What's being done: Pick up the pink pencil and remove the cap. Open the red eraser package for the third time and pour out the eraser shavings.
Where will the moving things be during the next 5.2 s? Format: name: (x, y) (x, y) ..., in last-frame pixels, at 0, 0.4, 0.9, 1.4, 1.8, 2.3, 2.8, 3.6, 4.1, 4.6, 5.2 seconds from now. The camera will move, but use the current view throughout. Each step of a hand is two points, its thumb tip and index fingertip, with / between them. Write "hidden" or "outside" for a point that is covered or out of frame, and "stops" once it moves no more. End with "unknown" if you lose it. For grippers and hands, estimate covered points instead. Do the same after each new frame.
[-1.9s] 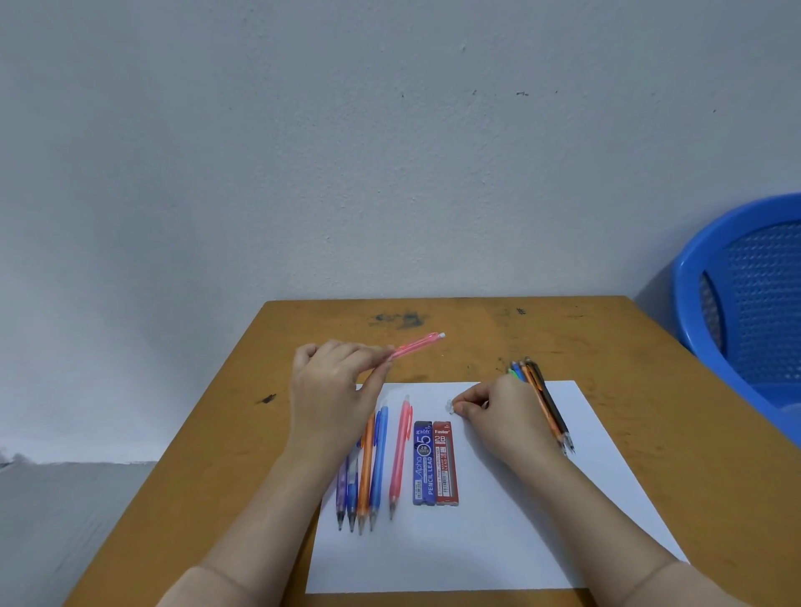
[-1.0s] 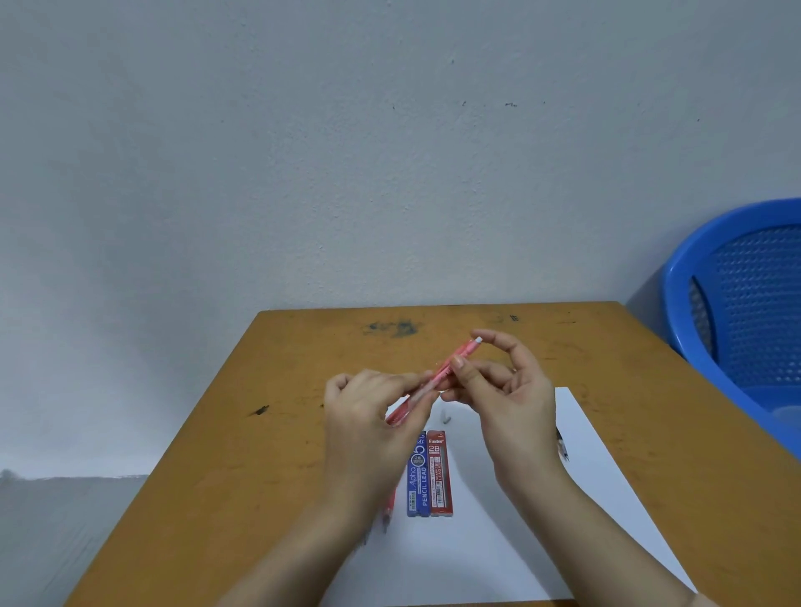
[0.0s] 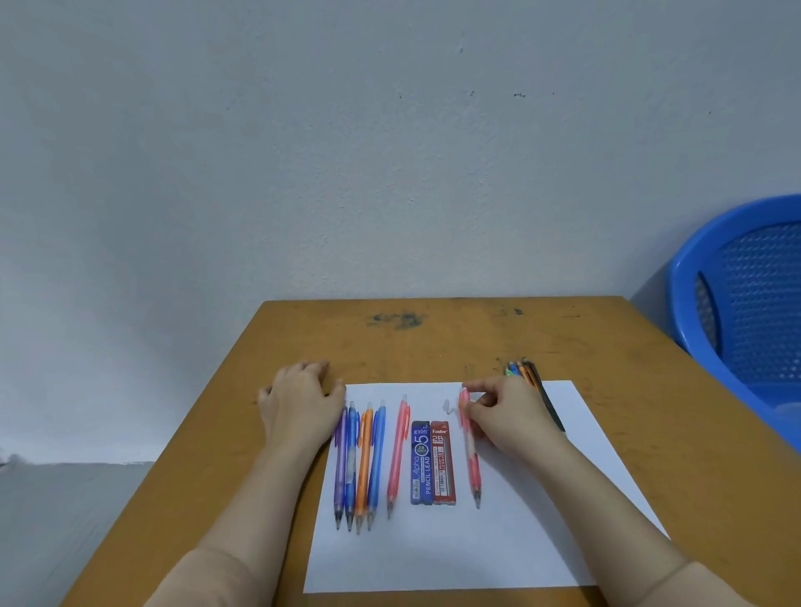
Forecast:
red pencil lead case: (443, 462) (443, 462) (443, 462) (443, 462) (442, 463) (442, 467) (438, 427) (428, 384) (415, 382) stops
left hand: (341, 370)/(323, 351) (341, 373)/(325, 355) (342, 373)/(327, 356) (342, 373)/(327, 356) (342, 373)/(327, 357) (343, 374)/(327, 358) (348, 362)/(335, 344) (435, 384)/(436, 346) (421, 371)/(431, 363) stops
right hand: (462, 391)/(457, 378) (458, 393)/(456, 382) (459, 396)/(458, 389) (443, 396)/(435, 383) (419, 478)/(414, 415) (431, 502)/(425, 428) (425, 468)/(422, 399) (414, 426)/(424, 360) (453, 373)/(452, 346) (456, 374)/(449, 361) (465, 373)/(447, 362)

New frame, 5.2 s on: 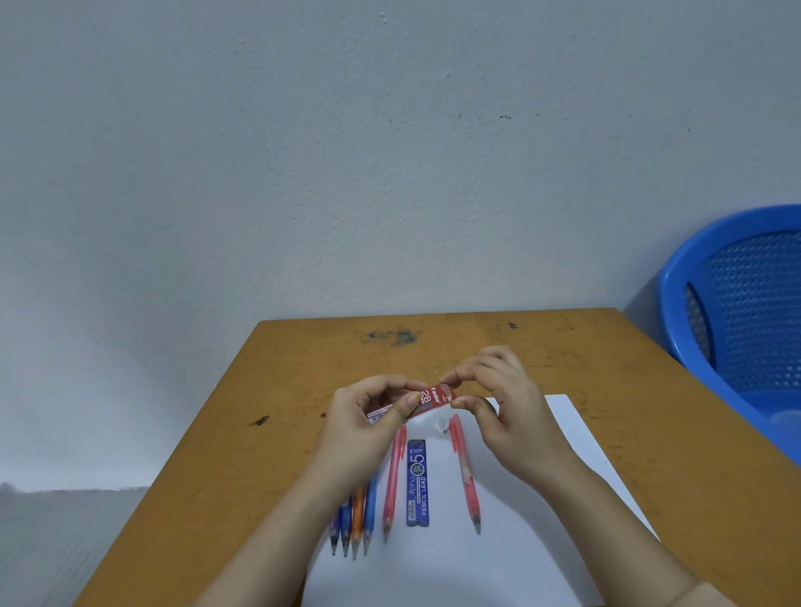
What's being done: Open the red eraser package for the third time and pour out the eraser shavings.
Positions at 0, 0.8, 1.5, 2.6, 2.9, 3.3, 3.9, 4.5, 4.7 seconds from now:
red pencil lead case: (411, 404) (415, 404) (479, 361) (445, 396) (437, 393) (442, 390) (443, 383) stops
thin pencil lead: hidden hidden hidden (419, 405) (417, 406) (414, 405) (407, 409) (406, 401) (403, 400)
left hand: (417, 394)/(423, 387) (421, 395)/(421, 393) (397, 371)/(422, 381) (368, 360)/(412, 379) (366, 358)/(413, 379) (365, 358)/(413, 381) (404, 375)/(408, 368) (421, 398)/(420, 390) (418, 396)/(416, 391)
right hand: (458, 390)/(441, 380) (432, 408)/(434, 385) (457, 374)/(458, 345) (470, 393)/(430, 375) (479, 391)/(430, 364) stops

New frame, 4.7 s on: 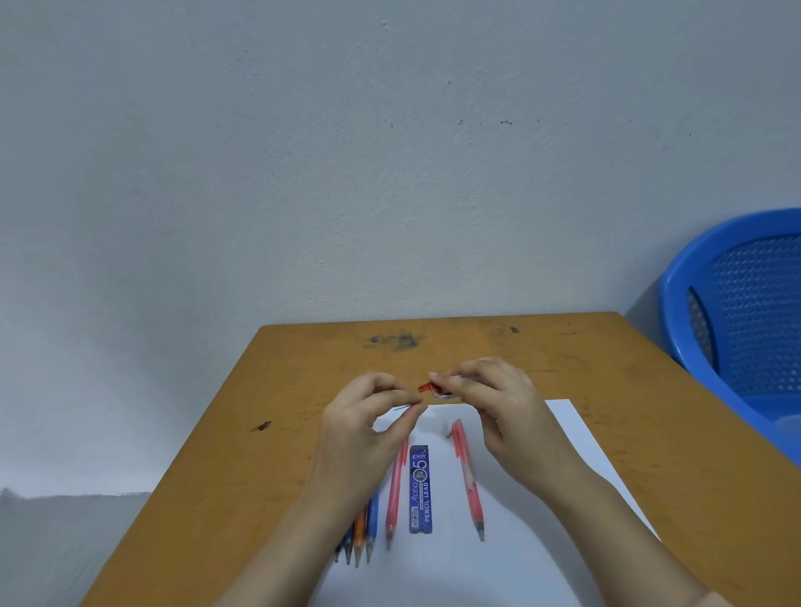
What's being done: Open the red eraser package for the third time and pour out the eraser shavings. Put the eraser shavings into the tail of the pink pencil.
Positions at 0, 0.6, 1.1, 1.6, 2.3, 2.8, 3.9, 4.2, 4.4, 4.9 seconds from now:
pink mechanical pencil: (469, 479) (469, 479) (469, 479) (469, 479) (469, 479) (469, 479) (469, 479) (468, 481) (470, 479) (487, 459)
red pencil lead case: (447, 388) (480, 368) (479, 371) (474, 373) (445, 476) (443, 488) stops
thin pencil lead: (405, 405) (385, 393) (382, 390) stops
left hand: (421, 401)/(418, 396) (399, 393)/(401, 385) (399, 390)/(395, 381) stops
right hand: (481, 396)/(434, 371) (489, 382)/(456, 339) (469, 381)/(465, 333) (463, 380)/(454, 339) (431, 463)/(425, 424) (424, 455)/(419, 410) (449, 417)/(443, 395) (448, 433)/(450, 401) (456, 446)/(451, 410) (464, 431)/(456, 401)

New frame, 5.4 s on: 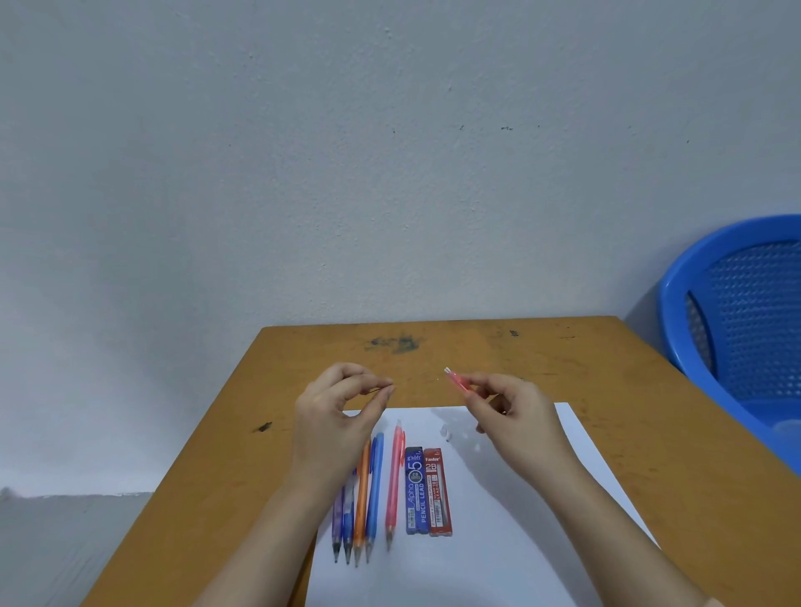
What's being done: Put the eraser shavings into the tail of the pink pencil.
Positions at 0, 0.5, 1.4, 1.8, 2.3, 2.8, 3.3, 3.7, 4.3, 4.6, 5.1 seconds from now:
pink mechanical pencil: (479, 400) (492, 390) (491, 390) (491, 391) (491, 391) (489, 393) (486, 398) (490, 396) (482, 398) (488, 399) (456, 390)
thin pencil lead: (379, 389) (397, 389) (407, 392) (412, 394) (413, 394) (415, 395) hidden hidden hidden hidden hidden
left hand: (394, 389)/(392, 382) (396, 392)/(398, 383) (398, 395)/(398, 387) (400, 398)/(399, 390) (401, 396)/(401, 389) (401, 398)/(401, 392) (415, 400)/(411, 373) (417, 404)/(397, 351) (436, 424)/(433, 371) (436, 422)/(428, 361) (451, 420)/(442, 383)
right hand: (462, 387)/(448, 373) (467, 385)/(452, 366) (470, 394)/(447, 375) (467, 393)/(445, 377) (466, 397)/(444, 379) (463, 396)/(442, 379) (455, 400)/(435, 381) (460, 387)/(449, 366) (451, 393)/(437, 373) (450, 387)/(441, 363) (462, 379)/(466, 353)

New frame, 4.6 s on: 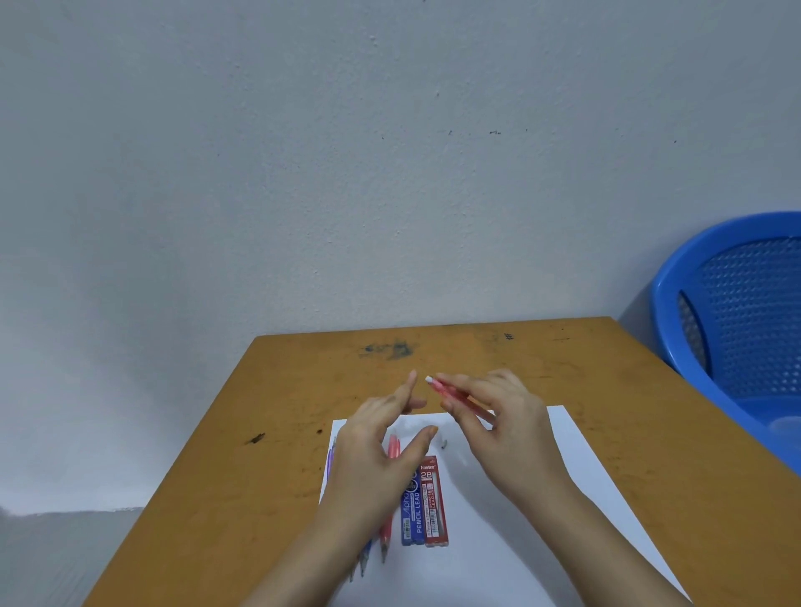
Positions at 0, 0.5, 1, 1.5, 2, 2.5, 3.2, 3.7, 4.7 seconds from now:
pink mechanical pencil: (476, 408) (442, 400) (405, 393) (389, 388) (389, 388) (393, 391) (406, 397) (403, 392) (391, 387)
small white pencil eraser: (443, 447) (443, 447) (443, 447) (443, 447) (446, 444) (457, 391) (465, 378) (461, 375) (446, 366)
left hand: (430, 430)/(420, 368) (445, 427)/(435, 390) (407, 405)/(407, 386) (392, 399)/(390, 376) (391, 399)/(390, 378) (396, 403)/(398, 387) (405, 406)/(408, 389) (402, 404)/(402, 386) (391, 399)/(392, 381)
right hand: (443, 394)/(433, 370) (454, 385)/(458, 359) (457, 379)/(461, 357) (441, 423)/(445, 416) (445, 426)/(444, 431) (458, 390)/(457, 385) (467, 377)/(468, 366) (464, 377)/(465, 369) (452, 390)/(451, 367)

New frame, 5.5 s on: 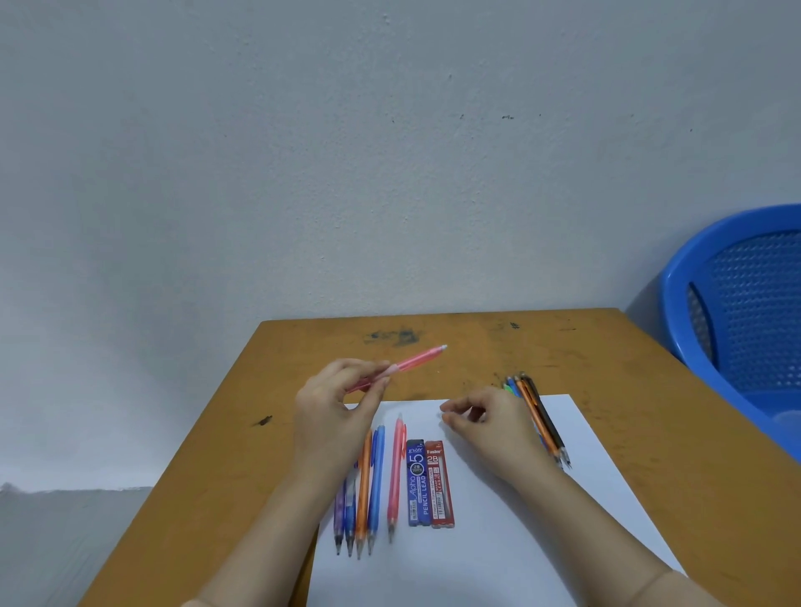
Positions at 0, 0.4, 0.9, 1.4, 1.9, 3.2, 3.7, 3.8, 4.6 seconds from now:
pink mechanical pencil: (392, 369) (400, 377) (411, 382) (412, 382) (417, 381) (494, 387) stops
clear pencil cap: (443, 417) (467, 371) (472, 368) (468, 369) (468, 364) (544, 348) (556, 361) stops
left hand: (393, 381)/(392, 361) (400, 388)/(401, 370) (415, 385)/(410, 377) (413, 389)/(411, 375) (418, 389)/(417, 373) (430, 387)/(449, 427) (403, 374)/(449, 436) stops
right hand: (444, 406)/(440, 404) (469, 371)/(465, 361) (475, 367)/(473, 352) (471, 368)/(468, 355) (469, 368)/(465, 355) (546, 337)/(519, 367) (551, 346)/(535, 377) stops

